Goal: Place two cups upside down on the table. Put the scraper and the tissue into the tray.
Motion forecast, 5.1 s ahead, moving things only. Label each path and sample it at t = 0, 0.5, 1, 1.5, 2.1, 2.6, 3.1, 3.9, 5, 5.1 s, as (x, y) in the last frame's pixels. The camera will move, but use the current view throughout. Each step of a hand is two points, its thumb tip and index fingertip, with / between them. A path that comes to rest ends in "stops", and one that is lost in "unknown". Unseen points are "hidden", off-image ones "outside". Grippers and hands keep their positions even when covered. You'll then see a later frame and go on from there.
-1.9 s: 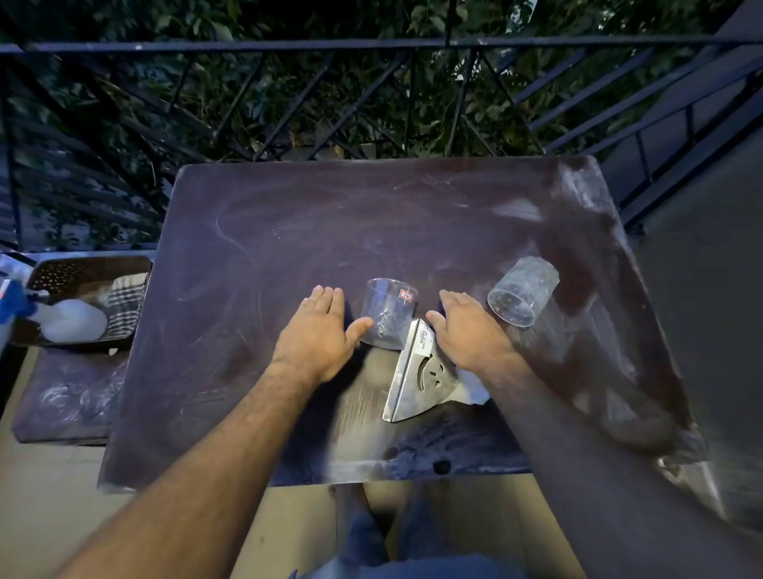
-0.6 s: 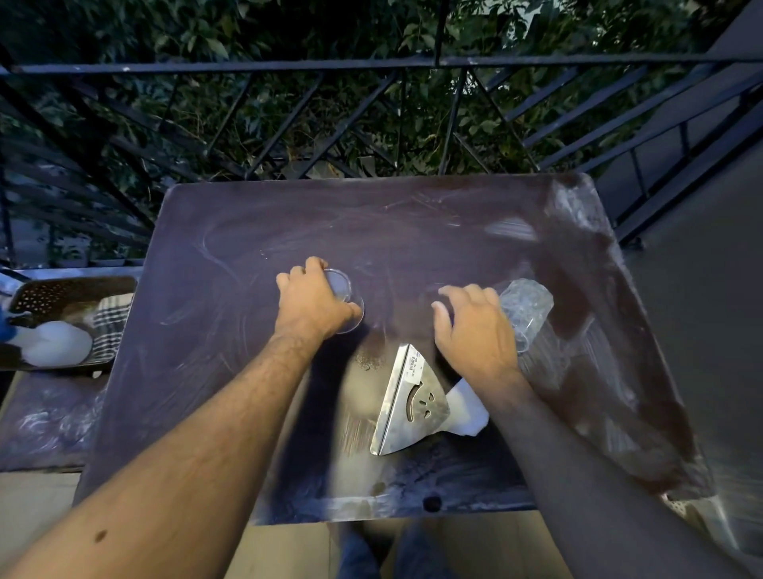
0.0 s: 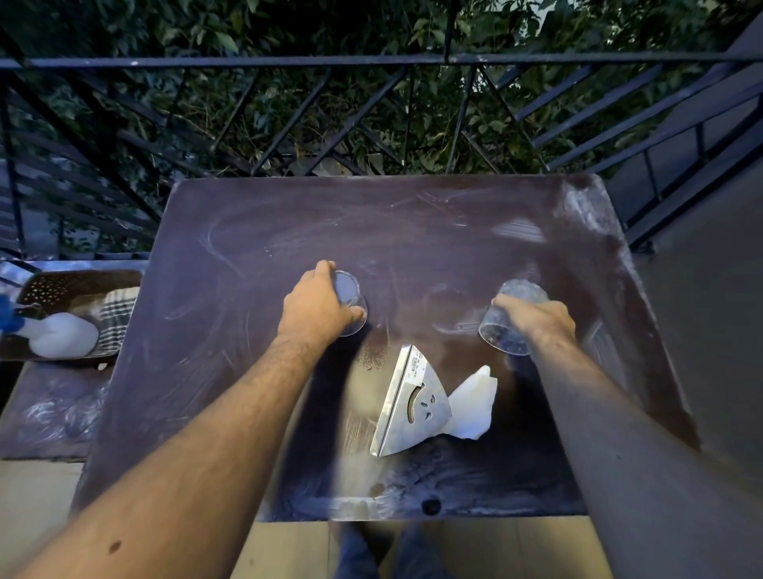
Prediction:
clear faceted glass cup: (513, 315) (463, 287) (458, 296) stops
triangular metal scraper (napkin holder): (410, 402) (410, 402) (410, 402) (424, 395) (422, 394) (414, 391) (393, 386) (395, 370) stops
white tissue: (471, 405) (471, 405) (471, 405) (471, 405) (464, 416) (461, 411) (427, 393) (405, 366) (392, 365) (392, 366)
left hand: (363, 309)/(331, 265) (362, 309)/(330, 264) (371, 311)/(337, 262) (439, 447)/(418, 382) (429, 436)/(414, 383) (422, 440)/(406, 380) (388, 423)/(391, 375) (396, 380)/(392, 370) (374, 383)/(369, 390) (373, 385)/(367, 392)
right hand: (497, 298)/(533, 312) (438, 304)/(485, 272) (454, 314)/(495, 289) (475, 395)/(456, 365) (457, 401)/(454, 386) (456, 398)/(459, 394) (425, 389)/(420, 382) (409, 361)/(397, 370) (405, 362)/(399, 359) (406, 361)/(400, 359)

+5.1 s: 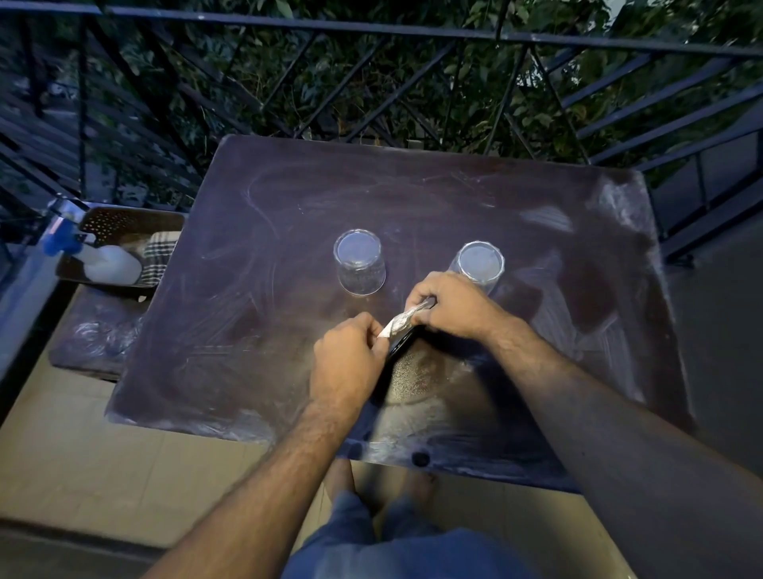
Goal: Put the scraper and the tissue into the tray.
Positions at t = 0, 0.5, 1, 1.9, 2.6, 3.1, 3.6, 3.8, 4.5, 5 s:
triangular metal scraper (napkin holder): (404, 332) (394, 342) (396, 336) (187, 303) (80, 306) (115, 311) (122, 312) (109, 311) (117, 310) (117, 310)
white tissue: (402, 321) (392, 340) (387, 336) (171, 297) (69, 300) (107, 308) (115, 309) (101, 307) stops
left hand: (381, 336)/(375, 341) (400, 365)/(381, 338) (376, 357)/(367, 348) (133, 313)/(147, 285) (27, 303)/(46, 288) (67, 305)/(84, 290) (84, 311)/(91, 289) (74, 314)/(73, 289) (70, 291)/(58, 253) (246, 277)/(231, 221)
right hand: (416, 321)/(410, 316) (417, 320)/(403, 321) (425, 329)/(407, 302) (185, 306)/(176, 286) (72, 307)/(75, 292) (106, 312)/(112, 297) (110, 314)/(119, 295) (94, 315)/(109, 294) (109, 253)/(132, 248) (269, 209)/(294, 206)

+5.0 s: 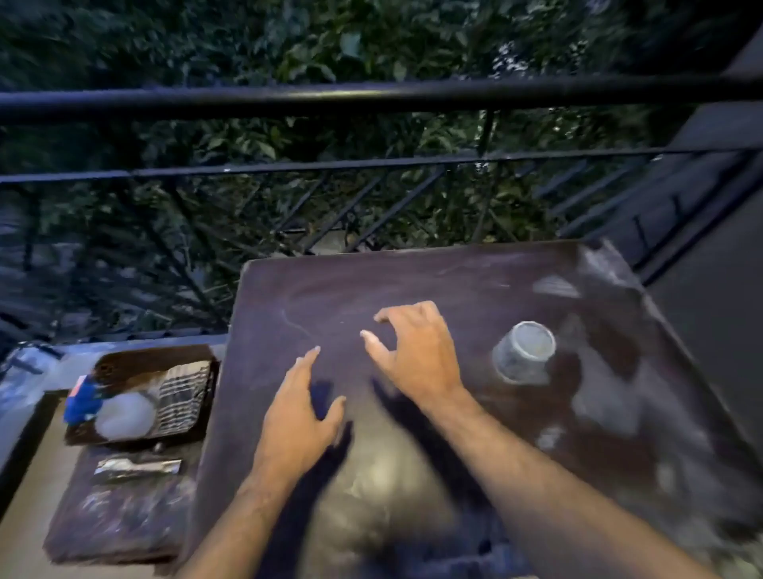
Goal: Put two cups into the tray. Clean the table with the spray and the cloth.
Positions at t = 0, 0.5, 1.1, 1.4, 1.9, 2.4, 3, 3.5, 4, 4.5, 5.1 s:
clear smooth glass cup: (425, 359) (425, 359) (425, 354) (424, 352) (325, 362) (72, 407) (22, 515) (68, 506) (82, 498) stops
clear faceted glass cup: (525, 352) (525, 352) (526, 350) (523, 350) (422, 331) (206, 354) (156, 468) (170, 492) (167, 491) (148, 488) (148, 488)
black and white checked cloth: (182, 398) (182, 398) (182, 398) (182, 398) (182, 398) (182, 398) (182, 398) (182, 398) (182, 398) (182, 398) (196, 384)
left hand: (340, 401)/(314, 348) (461, 380)/(412, 324) (460, 372)/(408, 330) (455, 369)/(414, 334) (356, 372)/(317, 340) (109, 418)/(64, 383) (53, 530)/(15, 497) (95, 522)/(62, 491) (105, 519)/(82, 478) (85, 436)/(59, 405) (125, 397)/(122, 380)
right hand: (368, 333)/(380, 324) (507, 328)/(527, 308) (509, 363)/(553, 317) (503, 359)/(533, 329) (392, 345)/(430, 307) (150, 375)/(206, 330) (107, 487)/(159, 444) (132, 517)/(174, 468) (131, 517)/(179, 466) (156, 399)/(152, 385) (187, 417)/(190, 377)

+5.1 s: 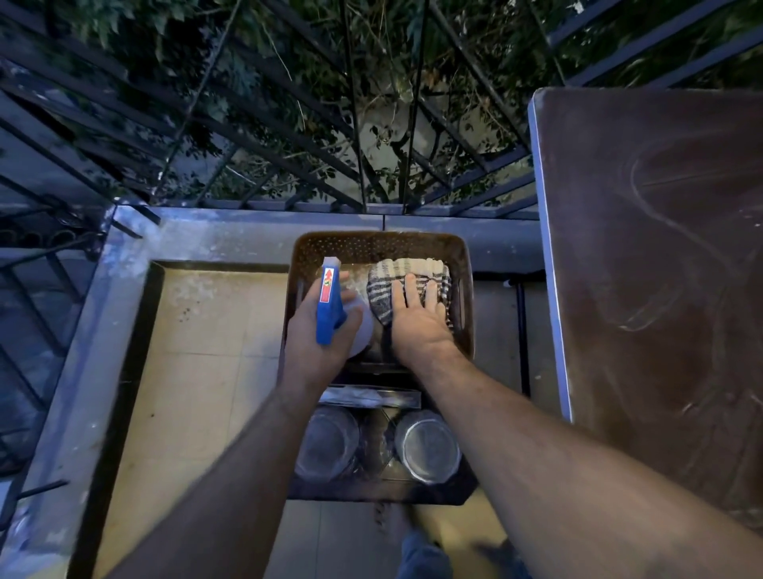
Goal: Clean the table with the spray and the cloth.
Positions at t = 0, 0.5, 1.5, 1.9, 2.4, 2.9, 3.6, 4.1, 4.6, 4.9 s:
spray bottle with blue nozzle: (339, 315) (358, 298) outside outside outside outside outside outside outside outside
black and white checked cloth: (408, 290) (459, 281) outside outside outside outside outside outside outside outside
left hand: (360, 309)/(348, 281) (392, 245)/(383, 242) outside outside outside outside outside outside outside outside
right hand: (407, 336)/(398, 279) (485, 293)/(437, 274) outside outside outside outside outside outside outside outside

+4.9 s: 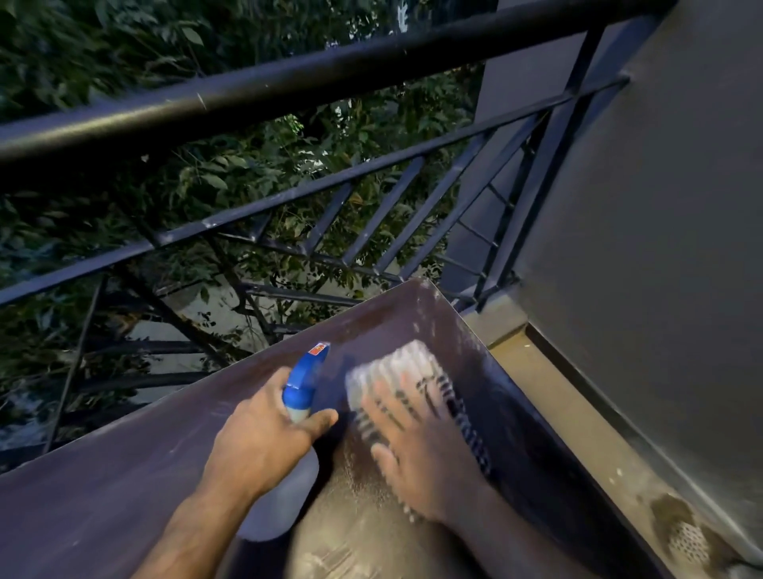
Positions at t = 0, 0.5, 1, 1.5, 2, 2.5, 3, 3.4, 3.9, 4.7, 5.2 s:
spray bottle with blue nozzle: (286, 451) (282, 452) (293, 459) (184, 573) outside outside outside outside outside outside outside
black and white checked cloth: (411, 412) (428, 319) (458, 475) (333, 369) (294, 460) outside (177, 451) outside outside outside outside
left hand: (333, 407)/(308, 389) (324, 383)/(301, 380) (339, 391)/(305, 403) (221, 463)/(202, 487) (76, 569)/outside outside outside outside outside outside outside
right hand: (374, 448)/(367, 394) (398, 314)/(406, 275) (420, 509)/(429, 452) (289, 372)/(299, 331) (263, 481)/(261, 420) outside (125, 458)/(149, 401) outside outside outside outside

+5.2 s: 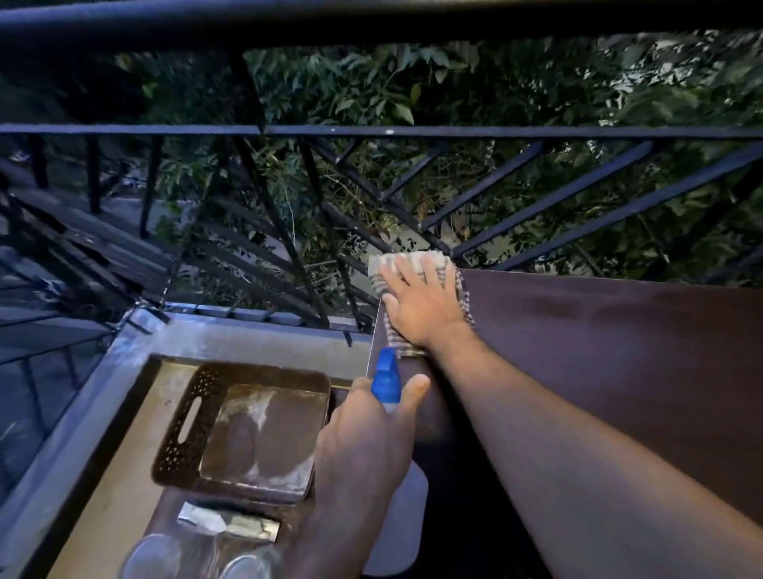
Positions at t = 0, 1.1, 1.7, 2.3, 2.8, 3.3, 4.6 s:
spray bottle with blue nozzle: (391, 475) outside outside outside outside outside outside
black and white checked cloth: (418, 298) (476, 492) (416, 446) (435, 490) outside outside outside
left hand: (422, 375)/(389, 400) outside/(373, 578) outside outside outside outside outside
right hand: (388, 295)/(385, 264) (446, 533)/(418, 472) (374, 462)/(361, 411) (396, 510)/(379, 452) outside outside outside

